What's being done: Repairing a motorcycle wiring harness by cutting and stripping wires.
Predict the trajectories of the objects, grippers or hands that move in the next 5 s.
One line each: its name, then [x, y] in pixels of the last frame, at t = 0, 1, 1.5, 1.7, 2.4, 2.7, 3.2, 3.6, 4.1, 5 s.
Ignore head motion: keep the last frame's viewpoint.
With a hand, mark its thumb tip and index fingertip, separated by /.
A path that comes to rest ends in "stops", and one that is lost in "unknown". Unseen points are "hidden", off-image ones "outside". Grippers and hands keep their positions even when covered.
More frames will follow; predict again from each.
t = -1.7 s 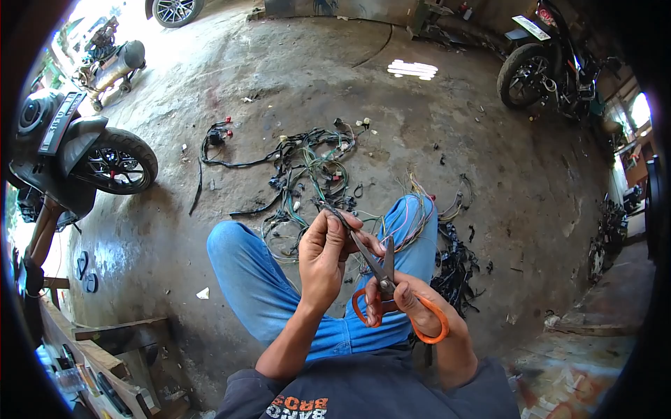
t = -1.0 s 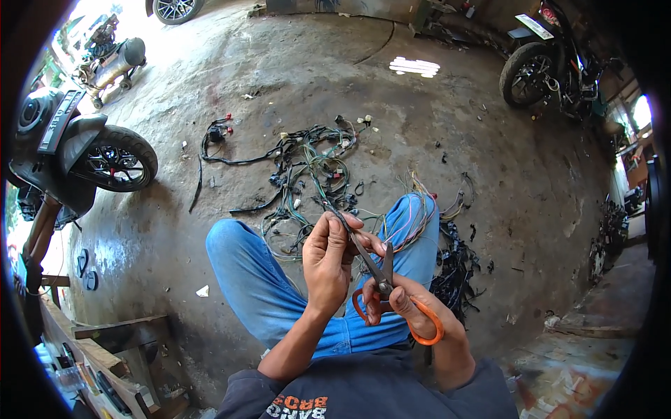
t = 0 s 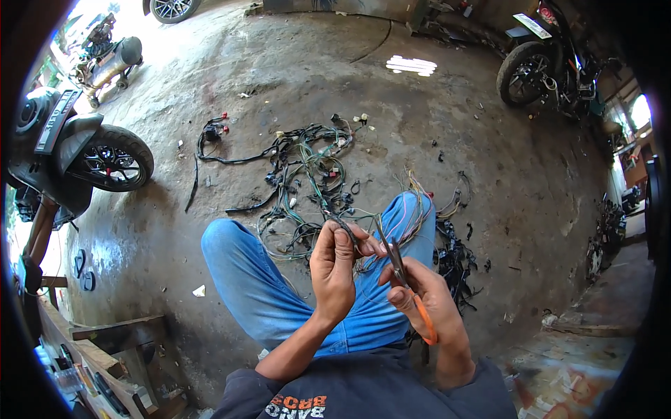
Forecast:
orange-handled scissors: [401, 275] [377, 266] [385, 259] [385, 260] [382, 265] [382, 264] [385, 262] [386, 261] [391, 263] [397, 272]
multicolored wiring harness: [340, 222] [337, 230] [342, 228] [341, 229] [338, 234] [338, 234] [340, 235] stops
left hand: [340, 232]/[359, 238] [346, 253]/[352, 236] [358, 252]/[365, 244] [362, 256]/[367, 250] [356, 260]/[363, 253] [355, 256]/[365, 251] [354, 255]/[358, 256] [359, 257]/[365, 251] [361, 254]/[367, 253] [351, 255]/[360, 258]
right hand: [382, 297]/[385, 276] [376, 287]/[381, 255] [386, 277]/[390, 253] [383, 276]/[389, 252] [388, 280]/[390, 260] [387, 278]/[390, 259] [375, 284]/[390, 256] [380, 281]/[394, 257] [378, 285]/[399, 257] [375, 299]/[379, 264]

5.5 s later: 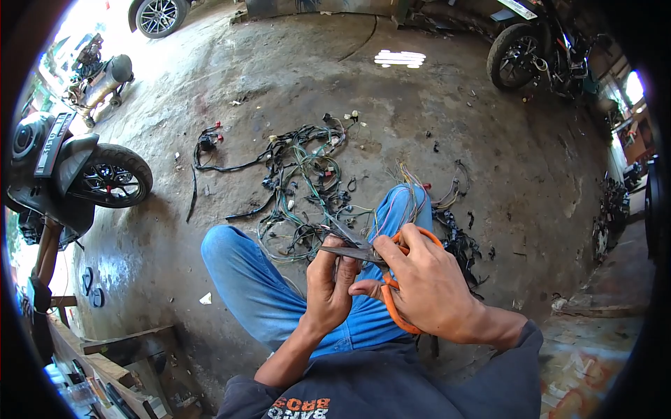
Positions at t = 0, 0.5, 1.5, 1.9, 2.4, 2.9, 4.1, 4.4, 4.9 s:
orange-handled scissors: [377, 257] [378, 257] [386, 265] [386, 262] [387, 261] [388, 263] [402, 325] [386, 334] [387, 328]
multicolored wiring harness: [333, 235] [334, 234] [340, 242] [340, 242] [340, 242] [341, 243] [350, 230] [353, 230] [350, 236]
left hand: [350, 254]/[354, 251] [355, 255]/[357, 253] [363, 265]/[365, 266] [361, 262]/[365, 262] [366, 263]/[368, 259] [368, 270]/[373, 262] [355, 253]/[373, 247] [351, 249]/[379, 235] [347, 252]/[372, 227]
right hand: [361, 290]/[382, 244] [361, 288]/[384, 248] [365, 294]/[393, 251] [371, 287]/[395, 254] [369, 297]/[395, 252] [368, 296]/[396, 258] [393, 340]/[407, 319] [388, 350]/[394, 325] [389, 268]/[388, 250]

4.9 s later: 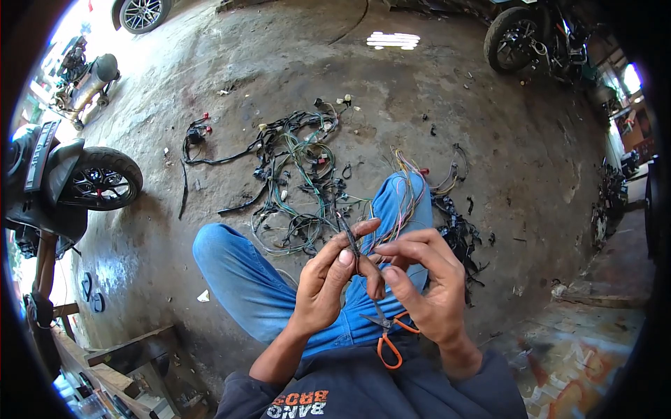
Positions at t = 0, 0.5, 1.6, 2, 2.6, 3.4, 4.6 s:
multicolored wiring harness: [349, 235] [354, 240] [353, 234] [349, 238] [348, 237] [357, 239] [364, 235]
left hand: [347, 253]/[372, 223] [356, 253]/[363, 220] [351, 247]/[353, 238] [357, 253]/[357, 250] [344, 242]/[349, 233] [348, 233]/[358, 246] [366, 249]/[363, 249]
right hand: [392, 268]/[391, 249] [372, 265]/[372, 250] [377, 255]/[382, 247] [372, 258]/[371, 250] [368, 257]/[369, 248] [375, 251]/[372, 251] [376, 250]/[380, 237]

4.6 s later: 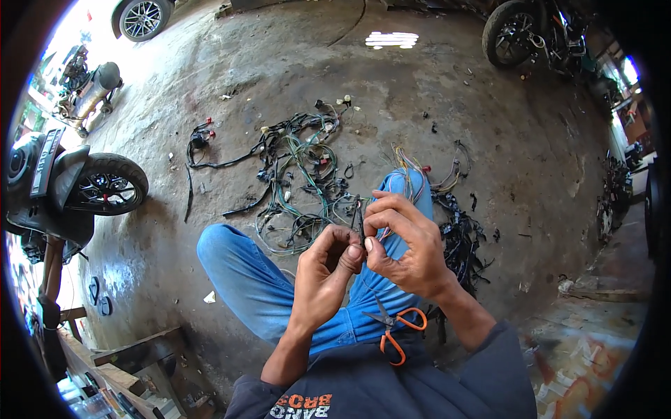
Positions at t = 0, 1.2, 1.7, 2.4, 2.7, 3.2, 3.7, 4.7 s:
multicolored wiring harness: [359, 230] [355, 231] [359, 228] [356, 226] [355, 229] [365, 236] [371, 231] [374, 227]
scrap of black tape wrap: [360, 218] [355, 216] [361, 204] [366, 202] [358, 201] [359, 213] [373, 209] [383, 184]
left hand: [361, 245]/[358, 245] [342, 236]/[355, 253] [346, 228]/[356, 246] [351, 227]/[354, 247] [338, 234]/[348, 250] [369, 255]/[382, 249] [371, 237]/[374, 260] [375, 240]/[366, 262]
right hand: [371, 245]/[374, 232] [364, 239]/[363, 229] [372, 213]/[376, 204] [383, 179]/[389, 172] [391, 189]/[382, 169] [370, 215]/[356, 207] [377, 205]/[374, 202] [396, 172]/[385, 170]

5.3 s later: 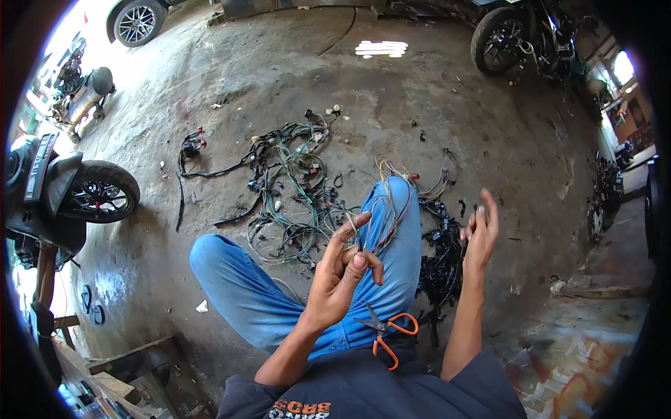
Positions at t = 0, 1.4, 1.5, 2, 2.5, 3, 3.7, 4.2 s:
orange-handled scissors: [381, 328] [381, 328] [381, 328] [381, 328] [381, 328] [381, 328] [419, 321] [394, 303]
multicolored wiring harness: [355, 233] [357, 239] [353, 241] [361, 249] [354, 248] [329, 237] [338, 224] [344, 233]
left hand: [363, 252]/[368, 223] [358, 255]/[351, 213] [354, 256]/[346, 212] [351, 259]/[364, 232] [335, 237]/[351, 232] [293, 223]/[310, 208] [339, 239]/[308, 190] [343, 241]/[319, 199]
right hand: [482, 208]/[479, 200] [374, 248]/[368, 229] [366, 252]/[362, 232] [366, 268]/[370, 253] [373, 266]/[373, 253] [391, 307]/[395, 297] [409, 344]/[408, 305] [415, 313]/[365, 310]

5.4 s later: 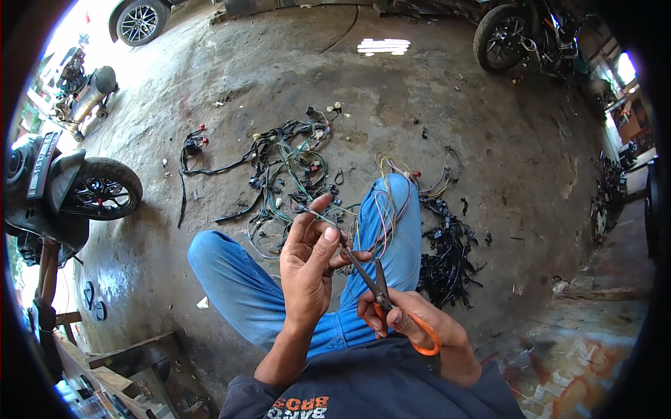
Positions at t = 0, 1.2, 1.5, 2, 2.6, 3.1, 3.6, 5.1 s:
orange-handled scissors: [384, 302] [381, 292] [385, 292] [389, 293] [403, 301] [391, 265] stops
multicolored wiring harness: [337, 228] [349, 224] [351, 227] [354, 235] [355, 243] [345, 234] [340, 237] [340, 239]
left hand: [330, 228]/[323, 200] [347, 236]/[355, 238] [349, 241]/[355, 243] [356, 247]/[360, 243] [342, 259]/[358, 248] [343, 249]/[354, 242] [354, 258]/[354, 254] [354, 262]/[357, 258]
right hand: [392, 314]/[362, 310] [407, 293]/[359, 307] [407, 295]/[361, 306] [410, 287]/[370, 315] [430, 288]/[402, 326] [368, 282]/[384, 252] [369, 281]/[380, 249] [371, 288]/[388, 252]

